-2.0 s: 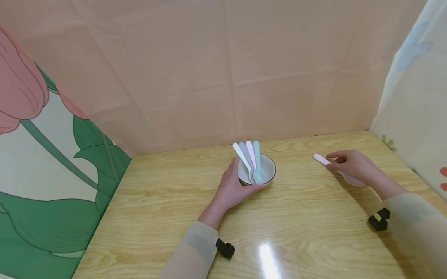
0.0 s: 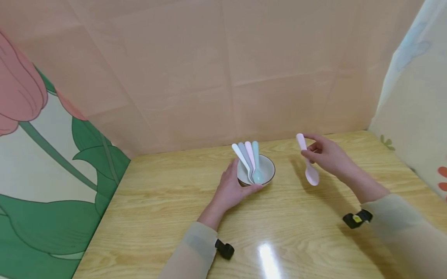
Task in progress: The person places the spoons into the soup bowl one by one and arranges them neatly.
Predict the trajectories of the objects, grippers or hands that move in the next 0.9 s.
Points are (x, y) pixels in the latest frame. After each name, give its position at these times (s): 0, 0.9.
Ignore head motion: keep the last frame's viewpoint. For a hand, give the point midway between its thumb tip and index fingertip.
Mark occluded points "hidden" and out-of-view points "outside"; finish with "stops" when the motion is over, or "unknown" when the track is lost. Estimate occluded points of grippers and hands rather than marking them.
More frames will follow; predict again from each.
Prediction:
pink plastic spoon: (307, 159) (290, 154)
right hand: (311, 143) (296, 135)

